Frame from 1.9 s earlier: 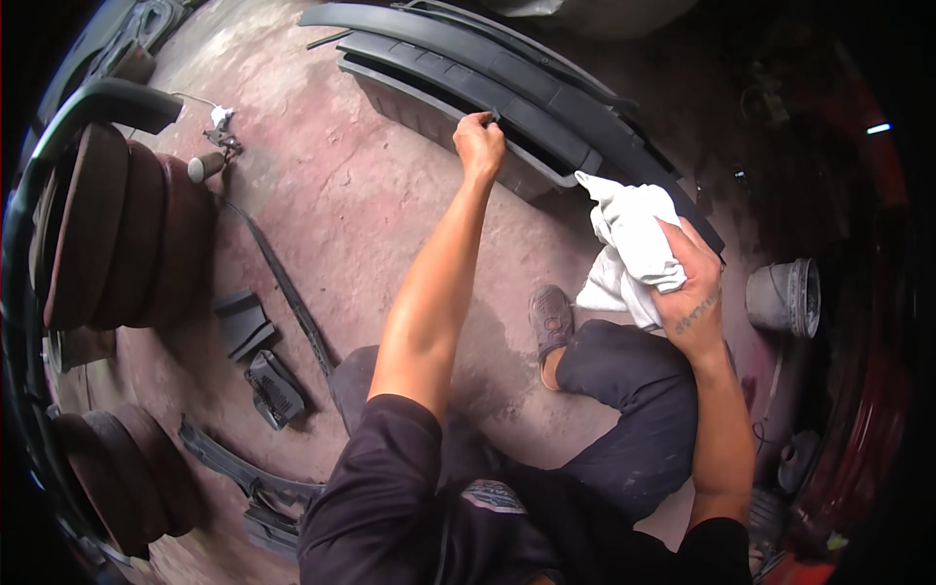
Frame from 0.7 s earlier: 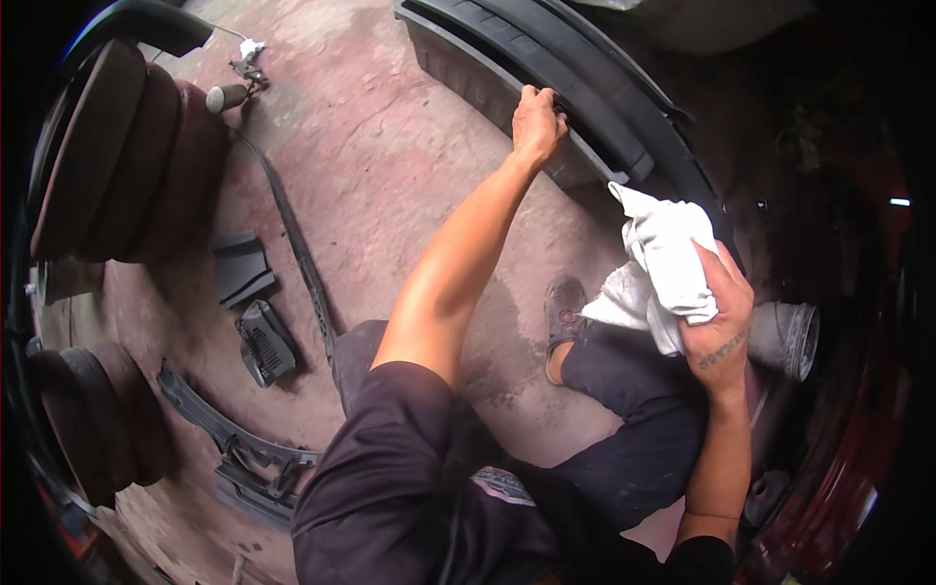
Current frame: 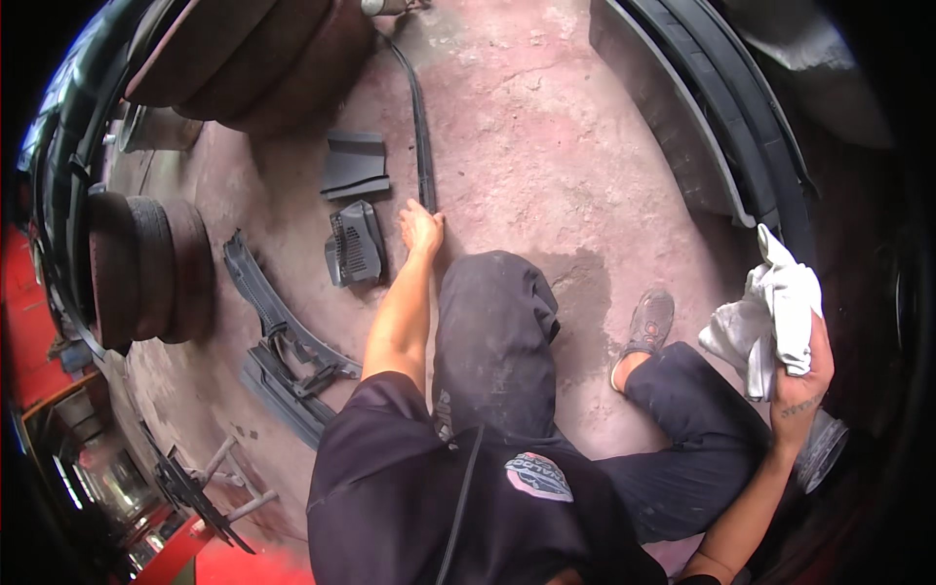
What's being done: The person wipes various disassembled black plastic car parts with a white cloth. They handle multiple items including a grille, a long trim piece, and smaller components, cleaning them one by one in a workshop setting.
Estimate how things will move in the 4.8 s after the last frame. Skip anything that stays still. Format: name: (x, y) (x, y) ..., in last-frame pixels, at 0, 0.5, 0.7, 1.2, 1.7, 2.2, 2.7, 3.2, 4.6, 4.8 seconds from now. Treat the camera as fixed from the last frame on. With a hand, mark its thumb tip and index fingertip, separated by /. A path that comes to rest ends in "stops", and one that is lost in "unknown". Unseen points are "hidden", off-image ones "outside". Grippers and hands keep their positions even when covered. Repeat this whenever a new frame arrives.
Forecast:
white cloth: (768, 314) (569, 189) (449, 224) (627, 34) (673, 63) (640, 71) (588, 165) (460, 288) (438, 391) (375, 373)
long black wiper arm: (424, 161) (452, 202) (506, 153) (592, 458) outside outside outside (262, 213) (166, 362) (159, 384)
left hand: (439, 216)/(414, 204) (459, 275)/(446, 236) (469, 309)/(469, 280) (426, 444)/(436, 399) (452, 420)/(468, 366) (526, 373)/(533, 295) (554, 329)/(544, 265) (280, 162)/(308, 199) (151, 404)/(173, 392) (145, 412)/(168, 417)
right hand: (787, 348)/(799, 298) (581, 195)/(572, 194) (462, 226)/(490, 198) (628, 26)/(628, 22) (712, 38)/(719, 33) (653, 60)/(644, 39) (569, 228)/(574, 202) (503, 354)/(511, 318) (439, 434)/(409, 417) (393, 446)/(364, 434)

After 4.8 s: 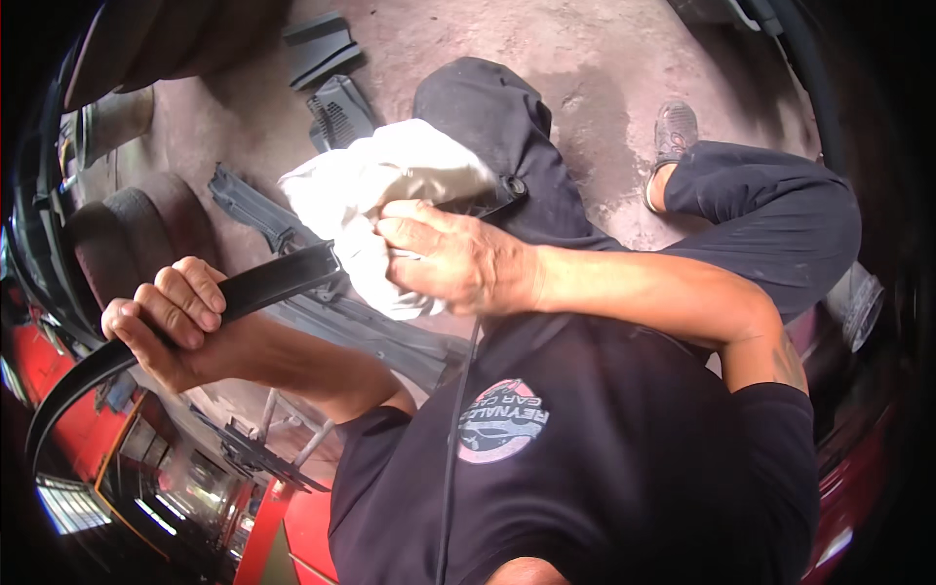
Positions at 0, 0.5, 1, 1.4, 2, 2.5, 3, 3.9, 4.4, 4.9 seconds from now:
white cloth: (383, 202) (464, 165) (353, 175) (411, 6) outside outside outside hidden outside (720, 1)
long black wiper arm: (161, 329) (164, 268) (57, 228) hidden hidden hidden hidden (696, 101) hidden hidden
left hand: (117, 329)/(135, 316) (119, 330)/(124, 230) (94, 169)/(154, 108) (452, 102)/(382, 50) (420, 233)/(408, 192) (442, 256)/(426, 216) (458, 295)/(449, 252) (455, 295)/(462, 264) (563, 89)/(562, 63) unknown
right hand: (427, 290)/(386, 277) (509, 214)/(473, 182) (332, 177)/(287, 136) outside outside outside unknown

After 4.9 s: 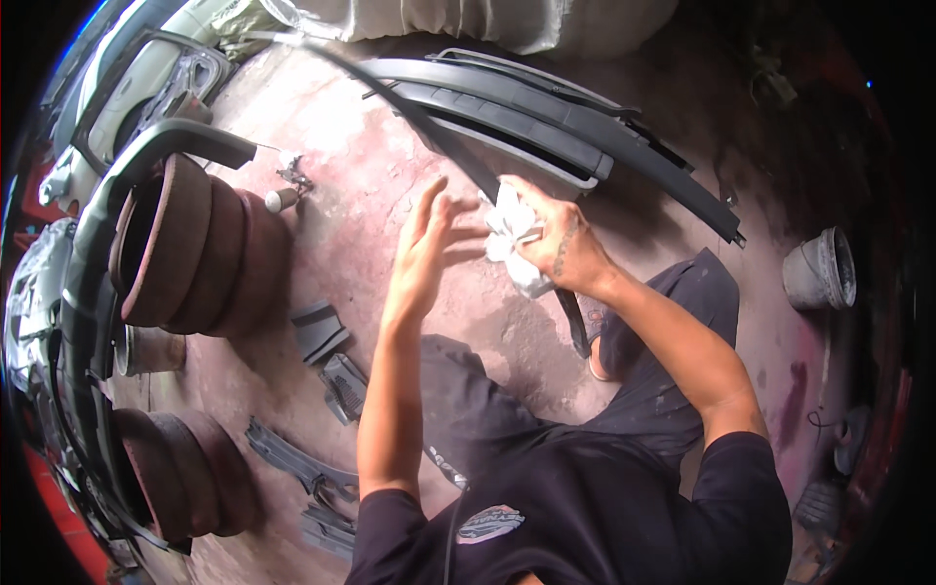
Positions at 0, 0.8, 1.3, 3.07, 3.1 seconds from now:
white cloth: (515, 238) (589, 252) (609, 198) (600, 426) (594, 411)
long black wiper arm: (456, 151) (546, 67) (576, 68) (525, 3) (525, 3)
left hand: (443, 196)/(458, 195) (486, 61)/(486, 64) (513, 70)/(515, 72) (545, 417)/(567, 399) (549, 421)/(569, 401)
right hand: (517, 238)/(508, 181) (615, 284)/(590, 250) (621, 227)/(606, 198) (600, 423)/(571, 397) (583, 427)/(552, 404)

